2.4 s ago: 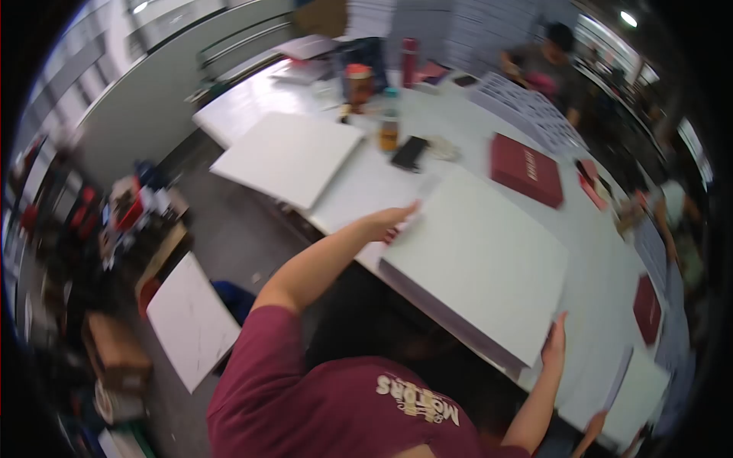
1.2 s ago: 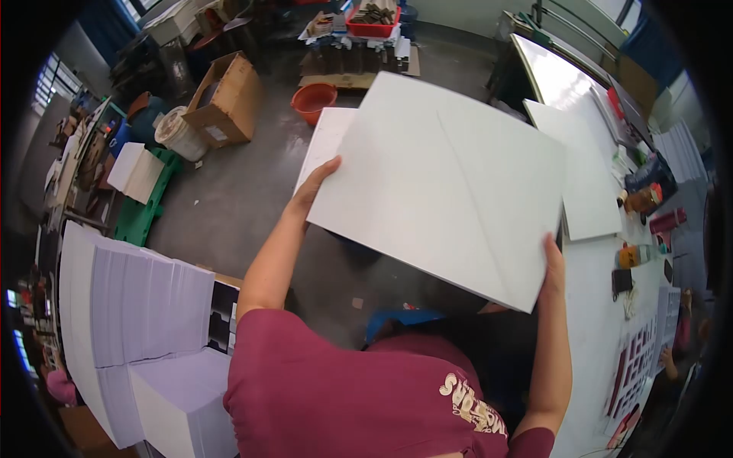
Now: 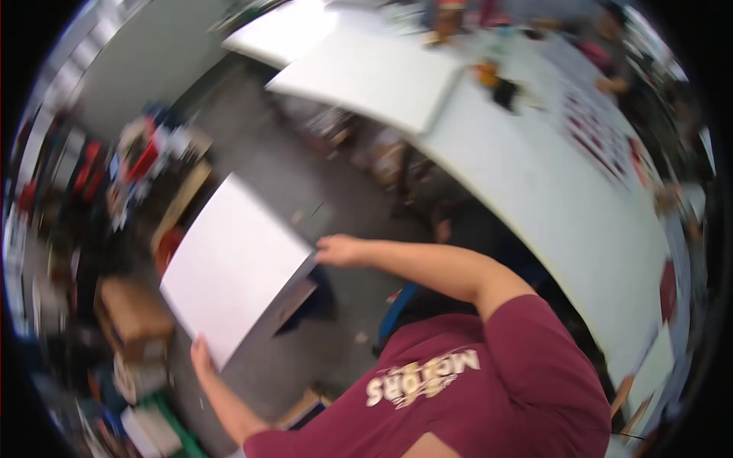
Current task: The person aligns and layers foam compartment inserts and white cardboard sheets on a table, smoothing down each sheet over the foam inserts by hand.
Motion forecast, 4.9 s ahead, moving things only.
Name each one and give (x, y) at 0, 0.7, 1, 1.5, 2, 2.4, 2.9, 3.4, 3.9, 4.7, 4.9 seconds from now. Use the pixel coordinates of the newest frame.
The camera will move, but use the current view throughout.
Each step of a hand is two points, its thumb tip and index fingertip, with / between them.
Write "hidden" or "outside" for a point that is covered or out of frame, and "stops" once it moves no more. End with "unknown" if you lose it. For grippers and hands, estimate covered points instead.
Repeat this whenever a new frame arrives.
thick stack of layered white sheets and foam: (235, 267) (404, 252) stops
foam compartment insert: (596, 135) (596, 135) (596, 135) (598, 134) (601, 197) (577, 216) (593, 217) (606, 226) (606, 226) hidden hidden
white cardboard sheet: (369, 76) (369, 76) (369, 76) (369, 76) (369, 76) (369, 76) (380, 73) (475, 160) (567, 189) (564, 215) (563, 216)
left hand: (199, 334)/(202, 332) (504, 168)/(501, 138) (552, 199)/(552, 172) (554, 197)/(552, 169) (533, 154)/(531, 155) (494, 122)/(477, 102) (425, 112)/(419, 115) (538, 255)/(542, 245) (505, 172)/(500, 161) (532, 175)/(528, 168) (532, 176)/(527, 170)
right hand: (315, 258)/(318, 247) (594, 226)/(602, 209) (606, 200)/(620, 174) (598, 169)/(602, 145) (589, 253)/(604, 223) (556, 280)/(575, 246) (561, 256)/(572, 235) (529, 227)/(520, 214) (613, 286)/(614, 274) (589, 306)/(597, 295) (588, 306)/(597, 295)

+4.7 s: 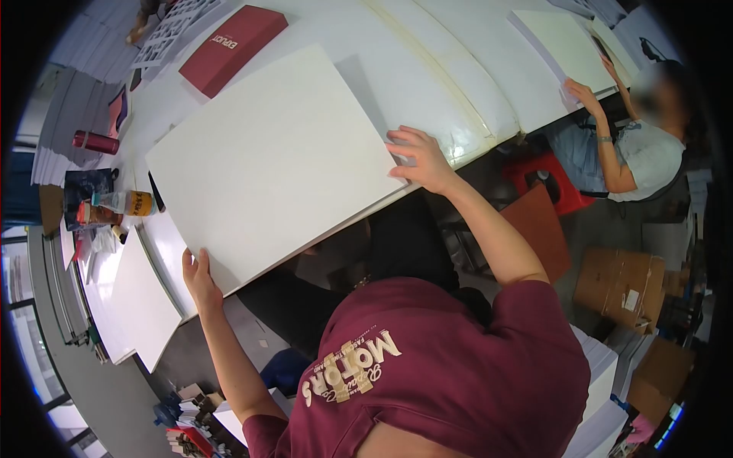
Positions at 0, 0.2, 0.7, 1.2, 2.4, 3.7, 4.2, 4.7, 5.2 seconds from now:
white cardboard sheet: (273, 166) (274, 167) (276, 165) (270, 173) (266, 185) (281, 168) stops
right hand: (392, 175)/(388, 149) (392, 176)/(388, 149) (393, 176)/(388, 149) (381, 197)/(369, 166) (350, 252)/(321, 223) (359, 176)/(368, 146) (319, 95)/(330, 83) (319, 90)/(324, 67) (207, 177)/(200, 153)

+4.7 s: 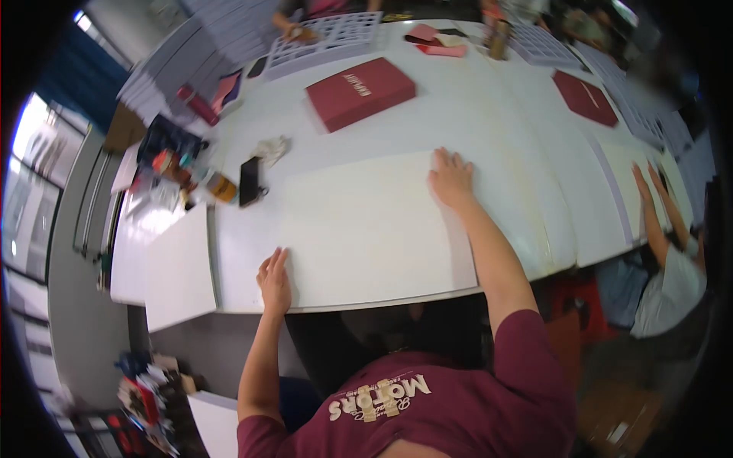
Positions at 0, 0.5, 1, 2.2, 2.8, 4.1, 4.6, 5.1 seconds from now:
foam compartment insert: (324, 38) (324, 38) (324, 38) (324, 38) (324, 38) (324, 38) (359, 94) (361, 107)
left hand: (282, 271)/(284, 252) (280, 272)/(279, 253) (273, 273)/(264, 255) (279, 260)/(268, 246) (270, 257)/(257, 247) stops
right hand: (431, 173)/(440, 153) (304, 203)/(305, 177) (290, 270)/(279, 244) (495, 181)/(511, 168) (497, 185)/(508, 176) (434, 140)/(441, 109) (363, 129)/(355, 96) (381, 181)/(370, 137)

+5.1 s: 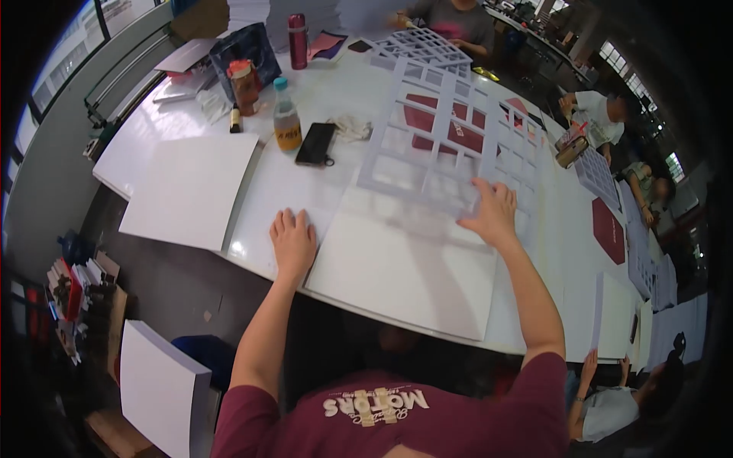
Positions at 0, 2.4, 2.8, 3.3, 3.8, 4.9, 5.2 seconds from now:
foam compartment insert: (452, 143) (461, 282) (417, 272) (417, 272) (417, 272) hidden hidden
white cardboard sheet: (191, 190) hidden (192, 189) (182, 199) (244, 267) (459, 254) (463, 257)
left hand: (310, 228)/(302, 214) (221, 190)/(207, 176) (227, 229)/(212, 235) (219, 231)/(213, 239) (334, 348)/(326, 336) (333, 256)/(334, 249) (338, 256)/(339, 249)
right hand: (462, 223)/(476, 182) (492, 343)/(505, 334) (494, 330)/(497, 320) (404, 332)/(401, 328) (334, 309)/(331, 292) (489, 325)/(498, 306) (490, 325)/(497, 307)

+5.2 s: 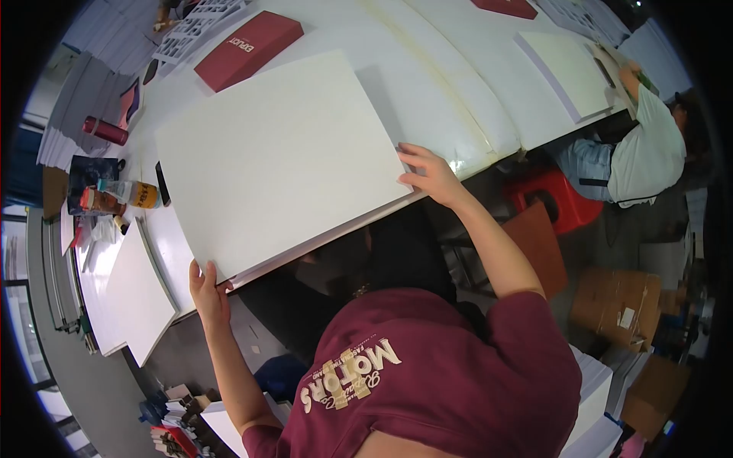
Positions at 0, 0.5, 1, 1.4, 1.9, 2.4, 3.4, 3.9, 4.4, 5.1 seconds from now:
white cardboard sheet: (278, 160) (276, 163) (271, 175) (269, 178) (266, 183) (264, 187) (293, 173) (293, 164) (285, 166) (261, 191)
right hand: (402, 179)/(397, 154) (400, 181)/(397, 156) (398, 179)/(395, 153) (399, 179)/(394, 154) (400, 176)/(395, 153) (398, 176)/(392, 153) (393, 181)/(391, 158) (385, 173)/(378, 149) (327, 96)/(329, 82) (295, 116)/(295, 90)

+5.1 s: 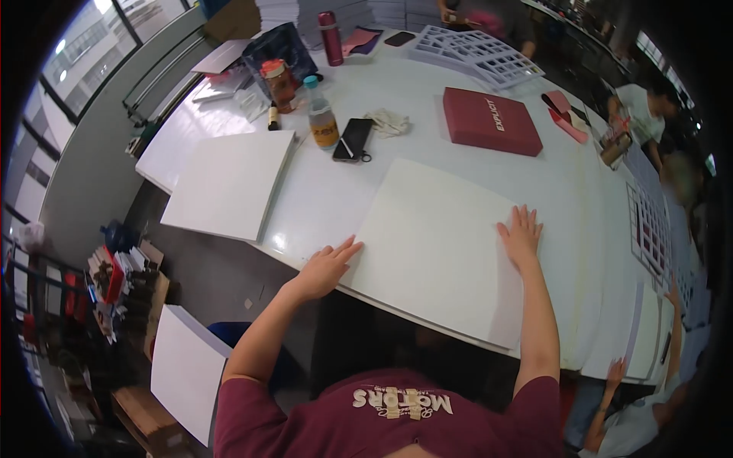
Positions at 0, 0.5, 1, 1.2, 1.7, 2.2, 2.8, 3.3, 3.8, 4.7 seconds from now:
foam compartment insert: (483, 55) (483, 55) (483, 55) (483, 55) (483, 55) (483, 55) (483, 55) (483, 55) (483, 55) (484, 115)
left hand: (344, 268)/(358, 244) (354, 276)/(356, 243) (354, 278)/(355, 244) (355, 279)/(353, 244) (357, 280)/(352, 247) (347, 292)/(343, 266) (346, 291)/(342, 267) (330, 246)/(320, 226) (327, 233)/(310, 215) (328, 230)/(312, 212)
right hand: (497, 225)/(512, 206) (374, 195)/(379, 167) (469, 246)/(477, 218) (499, 261)/(513, 238) (370, 337)/(382, 295) (479, 342)/(489, 319) (507, 349)/(511, 333) (540, 321)/(544, 309) (539, 284)/(552, 272) (504, 171)/(513, 134)

